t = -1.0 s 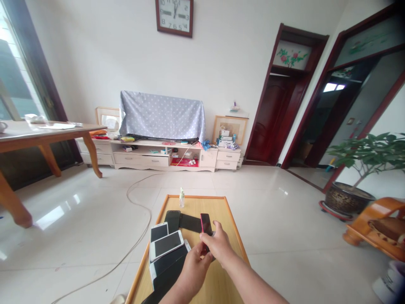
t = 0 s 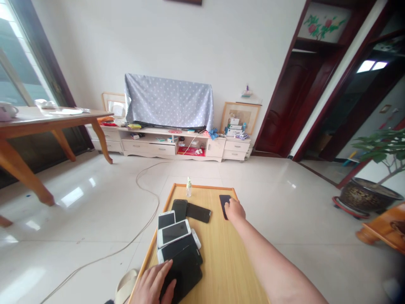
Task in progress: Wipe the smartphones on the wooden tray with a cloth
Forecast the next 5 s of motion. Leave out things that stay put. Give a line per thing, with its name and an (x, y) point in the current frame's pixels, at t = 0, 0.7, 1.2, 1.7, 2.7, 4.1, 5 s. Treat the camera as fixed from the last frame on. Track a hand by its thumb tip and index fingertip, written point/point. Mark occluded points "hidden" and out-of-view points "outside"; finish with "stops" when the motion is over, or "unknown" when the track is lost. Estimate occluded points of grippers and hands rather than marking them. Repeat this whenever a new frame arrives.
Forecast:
dark smartphone with red edges: (226, 206) (232, 211) stops
blue-purple gradient smartphone: (165, 295) outside outside outside outside outside (232, 289)
small gray-white cloth: hidden outside outside (243, 295) outside (239, 298) (249, 258)
right hand: (226, 204)/(228, 205) (203, 295)/(206, 301) (241, 290)/(243, 293) (248, 293)/(246, 282) outside outside/(231, 302) (252, 283)/(247, 256)

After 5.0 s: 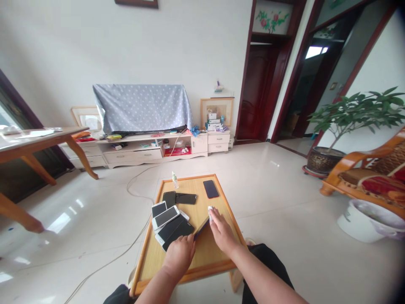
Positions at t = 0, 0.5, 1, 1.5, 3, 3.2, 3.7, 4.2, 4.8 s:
blue-purple gradient smartphone: (201, 229) (197, 218) (192, 227) (188, 223) (189, 224) (192, 226) (191, 234) (193, 247) (184, 223)
small gray-white cloth: (210, 209) (192, 222) (193, 204) (199, 200) (199, 230) (201, 234) (190, 231) (188, 220) (196, 256)
left hand: (193, 242)/(193, 244) (188, 231)/(191, 238) (184, 239)/(185, 248) (175, 237)/(181, 238) (185, 250)/(186, 234) (191, 249)/(186, 226) (186, 251)/(193, 238) (188, 261)/(195, 245) (178, 235)/(182, 227)
right hand: (212, 221)/(210, 208) (197, 240)/(193, 221) (196, 227)/(190, 210) (200, 224)/(195, 206) (196, 228)/(193, 230) (195, 234)/(195, 235) (195, 242)/(187, 232) (193, 237)/(182, 228) (196, 240)/(195, 249)

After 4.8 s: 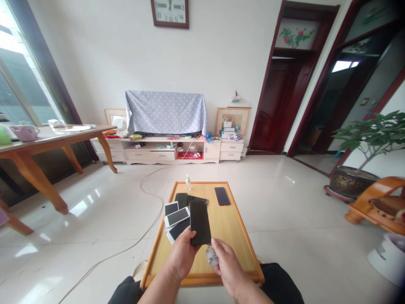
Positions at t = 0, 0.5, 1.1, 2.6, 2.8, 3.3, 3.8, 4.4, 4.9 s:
blue-purple gradient smartphone: (200, 222) (210, 213) (222, 195) stops
black smartphone with white back label: hidden (185, 232) (194, 228) (200, 239) (199, 247) (192, 252) (189, 244) (184, 236) (191, 236)
small gray-white cloth: (212, 256) (220, 227) (227, 203) (212, 234) (212, 240) (207, 238) (198, 229) (188, 228) (188, 245)
left hand: (197, 232)/(199, 225) (201, 225)/(200, 220) (188, 230)/(185, 220) (200, 253)/(197, 235) (202, 263)/(196, 238) (190, 272)/(187, 250) (188, 262)/(184, 238) (184, 252)/(179, 230) (187, 254)/(181, 233)
right hand: (213, 240)/(210, 249) (220, 218)/(222, 225) (227, 197)/(226, 200) (213, 229)/(213, 230) (210, 233)/(212, 234) (207, 236)/(206, 236) (199, 242)/(194, 233) (190, 241)/(186, 230) (195, 255)/(190, 244)

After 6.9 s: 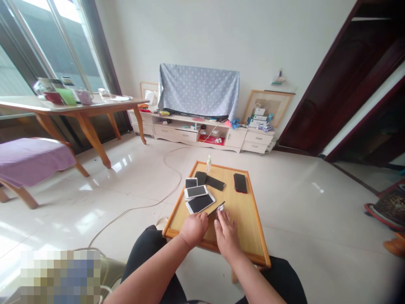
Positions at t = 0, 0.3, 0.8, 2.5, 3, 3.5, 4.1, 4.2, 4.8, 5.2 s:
black smartphone with white back label: (215, 211) (211, 210) (224, 206) (237, 176) (240, 180) stops
large white smartphone with silver back: (200, 203) (200, 203) (200, 203) (200, 203) (200, 203) (200, 203) (201, 202) (201, 203) (211, 215) (210, 215)
small gray-white cloth: (220, 209) (223, 213) (230, 210) (222, 207) (222, 209) (222, 212) (223, 213) (223, 213) (222, 210) (222, 206)
left hand: (209, 220)/(208, 223) (202, 212)/(204, 216) (217, 213)/(219, 216) unknown
right hand: (217, 223)/(218, 211) (224, 217)/(225, 211) (228, 212)/(219, 209) (235, 175)/(240, 177) unknown

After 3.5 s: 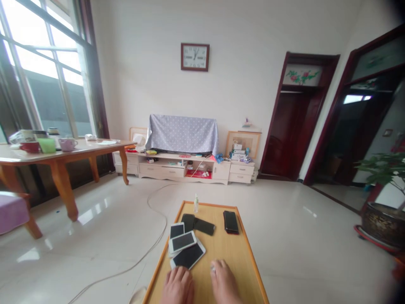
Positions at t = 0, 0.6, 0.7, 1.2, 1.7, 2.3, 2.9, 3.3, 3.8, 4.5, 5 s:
large white smartphone with silver back: (189, 257) (190, 258) (190, 259) (202, 276) (202, 275) (201, 277) (204, 273) (203, 275) (203, 269) (200, 281) (202, 274)
small gray-white cloth: (213, 269) (215, 270) (215, 270) (213, 265) (213, 260) (206, 251) (199, 273) (213, 260) (206, 264) (205, 258) (209, 258)
left hand: (190, 281)/(192, 283) (184, 273)/(178, 258) (183, 275)/(178, 259) (194, 298)/(188, 270) (193, 297)/(188, 269) (192, 295)/(187, 266) (193, 293)/(187, 267) (194, 295)/(191, 273) (196, 283)/(196, 284) (195, 264)/(197, 269) (191, 266)/(192, 271)
right hand: (215, 271)/(210, 269) (219, 275)/(217, 278) (218, 275)/(217, 278) (217, 268)/(216, 272) (213, 263)/(212, 262) (207, 252)/(207, 255) (203, 279)/(202, 281) (214, 262)/(214, 267) (210, 264)/(210, 267) (209, 261)/(207, 266) (213, 269)/(210, 271)

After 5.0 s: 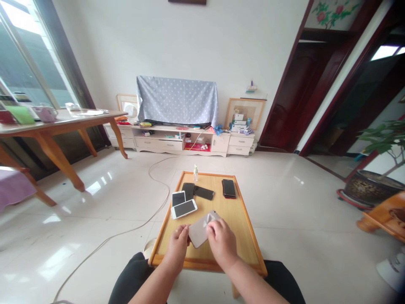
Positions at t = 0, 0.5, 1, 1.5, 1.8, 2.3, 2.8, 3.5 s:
large white smartphone with silver back: (202, 231) (206, 224) (206, 227) (213, 230) (212, 232) (212, 231) (210, 231) (215, 233)
small gray-white cloth: (208, 220) (206, 221) (217, 224) (223, 225) (226, 226) (205, 236) (203, 222) (238, 223)
left hand: (191, 227)/(193, 230) (192, 230)/(194, 233) (197, 227)/(198, 225) (206, 249)/(212, 245) (208, 253)/(210, 248) (201, 249)/(197, 226) (201, 249)/(198, 227) (208, 236)/(202, 233)
right hand: (212, 228)/(210, 230) (211, 228)/(210, 228) (219, 225)/(218, 229) unknown

